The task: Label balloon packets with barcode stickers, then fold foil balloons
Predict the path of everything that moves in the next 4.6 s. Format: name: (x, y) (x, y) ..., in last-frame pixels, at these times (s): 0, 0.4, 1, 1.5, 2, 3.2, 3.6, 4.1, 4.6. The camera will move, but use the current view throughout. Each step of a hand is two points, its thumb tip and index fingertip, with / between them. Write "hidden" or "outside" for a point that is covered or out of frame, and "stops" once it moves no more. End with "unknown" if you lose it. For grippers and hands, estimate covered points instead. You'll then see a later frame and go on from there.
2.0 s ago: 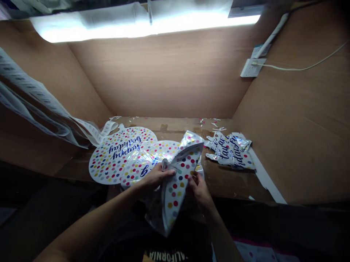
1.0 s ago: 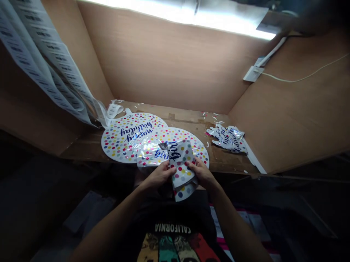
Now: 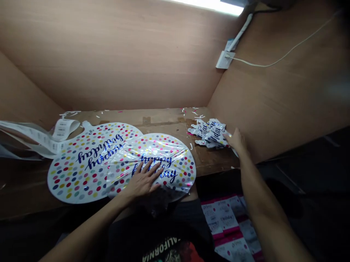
polka-dot happy birthday foil balloon: (155, 164) (155, 164) (152, 154) (153, 149) (151, 148) (154, 138) (166, 138) (173, 166) (165, 157)
left hand: (159, 184)/(164, 170) (163, 173)/(165, 160) (152, 177)/(151, 168) (143, 162)/(142, 162) (124, 161)/(129, 165) (139, 149)/(137, 141) (135, 143)/(131, 139) (164, 154)/(159, 148) (141, 164)/(145, 167)
right hand: (223, 130)/(227, 129) (180, 143)/(183, 143) (161, 137)/(163, 134) (172, 159)/(171, 161) (182, 161)/(176, 161) (175, 134)/(178, 137) (190, 143)/(194, 141) (203, 165)/(206, 164) (188, 159)/(183, 160)

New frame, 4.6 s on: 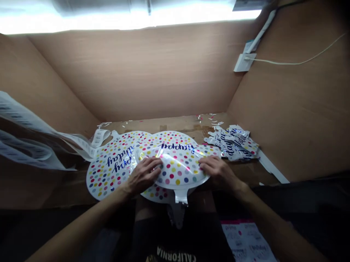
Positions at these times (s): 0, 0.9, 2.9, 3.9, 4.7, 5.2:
polka-dot happy birthday foil balloon: (179, 166) (179, 172) (242, 142) (241, 144) stops
polka-dot happy birthday foil balloon: (167, 140) (167, 140) (167, 140) (160, 152) (164, 146) (176, 145)
left hand: (157, 171)/(160, 174) (179, 167)/(177, 168) (170, 196)/(166, 189) (166, 185)/(161, 181) (139, 154)/(137, 151) (152, 150)/(148, 146)
right hand: (204, 170)/(198, 169) (205, 169)/(208, 168) (243, 136)/(249, 132) (171, 139)/(176, 142) (190, 145)/(191, 147) unknown

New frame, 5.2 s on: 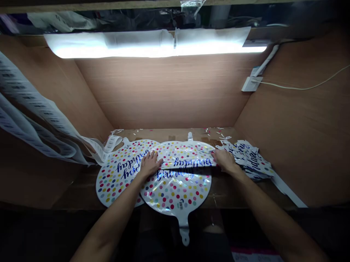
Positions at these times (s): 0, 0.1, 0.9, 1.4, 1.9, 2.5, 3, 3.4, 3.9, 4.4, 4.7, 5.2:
polka-dot happy birthday foil balloon: (186, 156) (185, 173) (190, 179) (184, 185) (186, 188) (189, 213) (193, 211) (193, 210) (253, 159) (255, 161) stops
polka-dot happy birthday foil balloon: (177, 186) (177, 186) (177, 186) (177, 186) (177, 186) (177, 186) (177, 186) (177, 186) (177, 186) (183, 172) (176, 173) (171, 166)
left hand: (162, 159)/(158, 154) (164, 158)/(160, 155) (172, 180)/(175, 181) (165, 186)/(163, 187) (190, 179)/(187, 182) (179, 185)/(179, 187) (183, 201)/(185, 199) (195, 197)/(189, 207) (179, 209)/(175, 202) (177, 185)/(172, 193) (171, 174)/(173, 172) (167, 165)/(162, 158)

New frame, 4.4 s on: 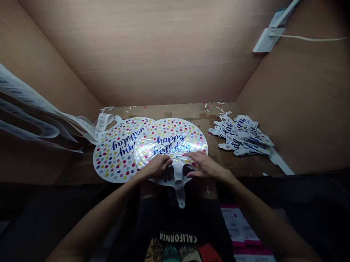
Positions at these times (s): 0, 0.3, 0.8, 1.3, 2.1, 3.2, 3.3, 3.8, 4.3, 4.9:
polka-dot happy birthday foil balloon: (172, 146) (170, 146) (170, 141) (176, 130) (189, 142) (183, 162) (190, 166) (187, 181) (193, 188) (252, 129)
left hand: (173, 160)/(168, 166) (166, 150)/(168, 148) (162, 142)/(157, 134) (159, 138)/(152, 132) (172, 143)/(173, 145) (188, 158)/(186, 159) (187, 159)/(185, 159) (183, 167)/(182, 170) (176, 170)/(179, 171) (175, 167)/(170, 171)
right hand: (191, 168)/(187, 156) (179, 138)/(182, 142) (178, 125)/(182, 126) (202, 126)/(206, 128) (217, 140)/(214, 129) (209, 157)/(213, 153) (199, 160)/(196, 157) (199, 159)/(200, 159) unknown

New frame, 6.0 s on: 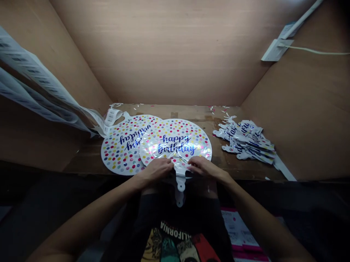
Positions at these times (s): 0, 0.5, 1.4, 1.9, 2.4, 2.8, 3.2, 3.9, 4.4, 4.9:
polka-dot happy birthday foil balloon: (176, 146) (176, 144) (176, 143) (175, 137) (177, 132) (188, 146) (193, 157) (186, 158) (192, 160) (204, 166)
left hand: (168, 170)/(168, 173) (166, 163)/(168, 166) (168, 165)/(171, 142) (155, 147)/(152, 146) (163, 137)/(161, 130) (167, 137)/(162, 133) (180, 148)/(177, 147) (164, 171)/(166, 173) (190, 158)/(187, 156) (187, 159)/(184, 158)
right hand: (188, 169)/(189, 168) (194, 168)/(194, 173) (183, 130)/(188, 133) (201, 150)/(205, 149) unknown

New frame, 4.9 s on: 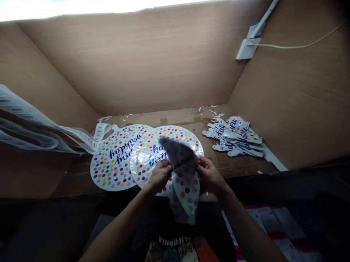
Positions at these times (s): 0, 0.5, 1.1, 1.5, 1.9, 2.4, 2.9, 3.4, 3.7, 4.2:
polka-dot happy birthday foil balloon: (184, 175) (183, 178) (183, 182) (179, 190) (232, 133) (244, 139) stops
polka-dot happy birthday foil balloon: (156, 154) (156, 154) (156, 154) (156, 154) (156, 154) (163, 155) (153, 158) (153, 157) (164, 146) (159, 147)
right hand: (193, 166)/(192, 163) (190, 168)/(188, 164) (192, 167)/(191, 168) (182, 170)/(183, 171) (238, 131)/(235, 133) (216, 144)/(217, 135) (178, 171)/(175, 175) (171, 140)/(174, 145) (170, 130)/(177, 134) (191, 144)/(195, 147)

